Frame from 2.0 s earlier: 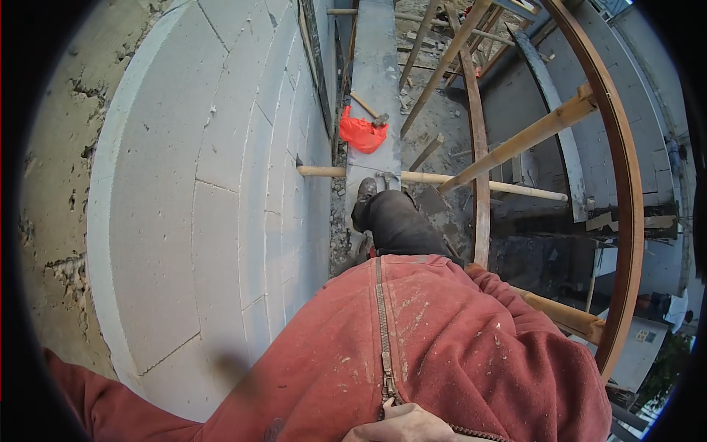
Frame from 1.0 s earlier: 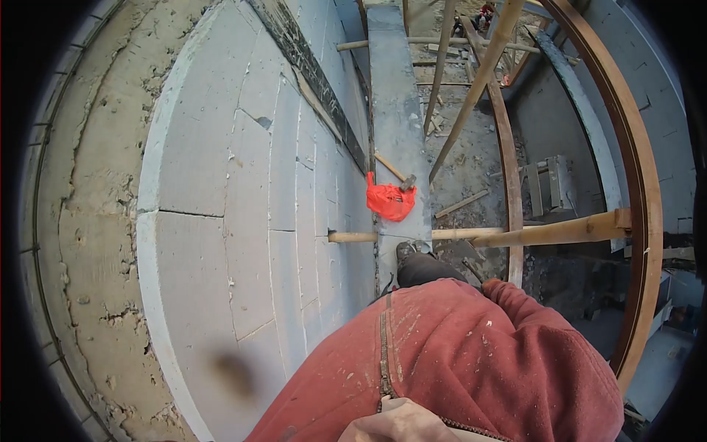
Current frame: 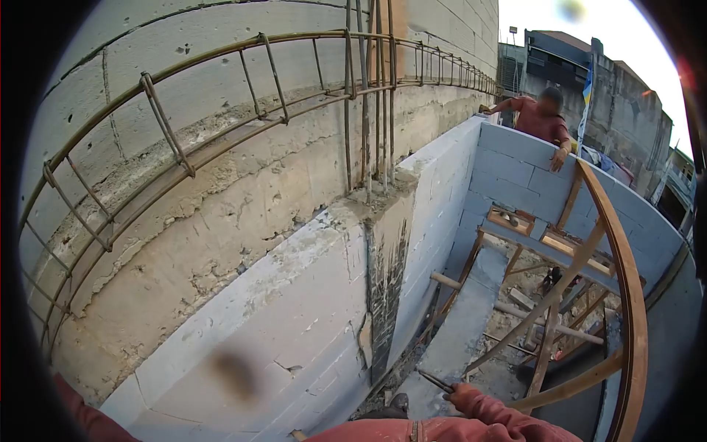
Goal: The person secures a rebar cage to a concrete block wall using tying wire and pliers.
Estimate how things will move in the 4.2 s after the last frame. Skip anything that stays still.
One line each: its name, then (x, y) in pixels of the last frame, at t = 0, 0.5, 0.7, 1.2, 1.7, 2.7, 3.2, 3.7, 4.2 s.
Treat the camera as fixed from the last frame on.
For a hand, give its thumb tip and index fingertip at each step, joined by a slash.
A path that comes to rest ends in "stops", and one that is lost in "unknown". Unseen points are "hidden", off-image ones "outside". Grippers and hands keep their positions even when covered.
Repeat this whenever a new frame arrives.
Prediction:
steel tying pliers: (437, 382) (462, 188) (470, 67) (447, 44) (401, 34) (416, 78) (390, 73) (404, 77) (404, 87)
long rebar cage: (337, 64) (337, 64) (337, 64) (339, 69) (330, 70) (336, 116) (333, 123) (332, 126) (340, 143)
right hand: (443, 398)/(451, 394) (473, 202)/(474, 198) (476, 86)/(474, 85) (444, 49)/(447, 50) (405, 38)/(403, 40) (409, 75)/(408, 73) (404, 83)/(406, 78) (403, 82)/(407, 85) (405, 97)/(404, 94)

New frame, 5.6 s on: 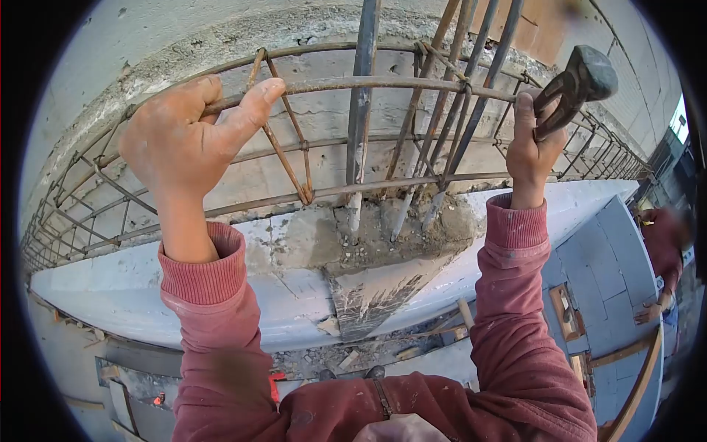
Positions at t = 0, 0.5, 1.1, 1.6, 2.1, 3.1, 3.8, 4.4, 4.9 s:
steel tying pliers: (564, 95) (557, 85) (527, 55) (525, 60) (547, 130) (455, 296) (433, 225) (433, 221) (437, 227)
long rebar cage: (353, 124) (367, 125) (403, 142) (403, 138) (404, 142) (365, 130) (340, 140) (350, 137) (370, 132)
left hand: (281, 89)/(207, 130) (278, 88)/(206, 127) (246, 74)/(208, 88) (251, 77)/(208, 86) (261, 76)/(214, 90) (270, 84)/(217, 104) (279, 95)/(216, 113) (276, 93)/(215, 115) (273, 90)/(209, 127)
right hand: (520, 96)/(520, 95) (516, 96)/(521, 103) (531, 114)/(532, 107) (534, 115)/(535, 107) (544, 122)/(541, 122) (461, 310)/(442, 309) (424, 223)/(423, 232) (427, 222)/(420, 237) (439, 258)/(428, 248)

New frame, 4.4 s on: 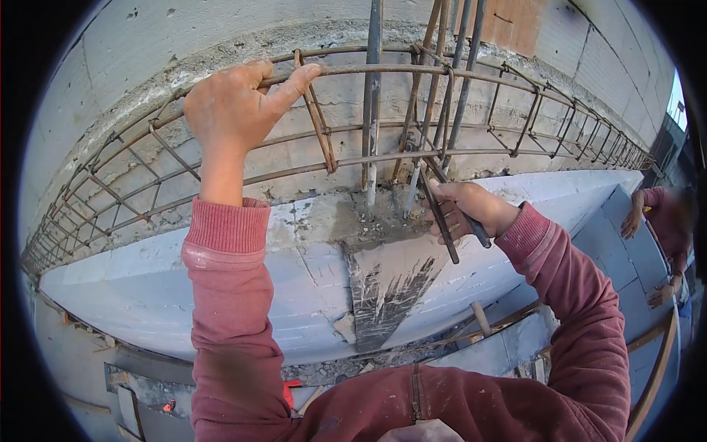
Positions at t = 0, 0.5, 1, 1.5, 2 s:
long rebar cage: (367, 110) (381, 109) (376, 111) (328, 113) (357, 116)
left hand: (313, 77)/(262, 94) (311, 74)/(258, 101) (315, 79)/(264, 78) (309, 77)/(262, 97) (313, 83)/(268, 90)
right hand: (433, 191)/(429, 208) (447, 224)/(437, 218) (428, 225)/(440, 236) (421, 246)/(426, 232) (436, 214)/(427, 210)

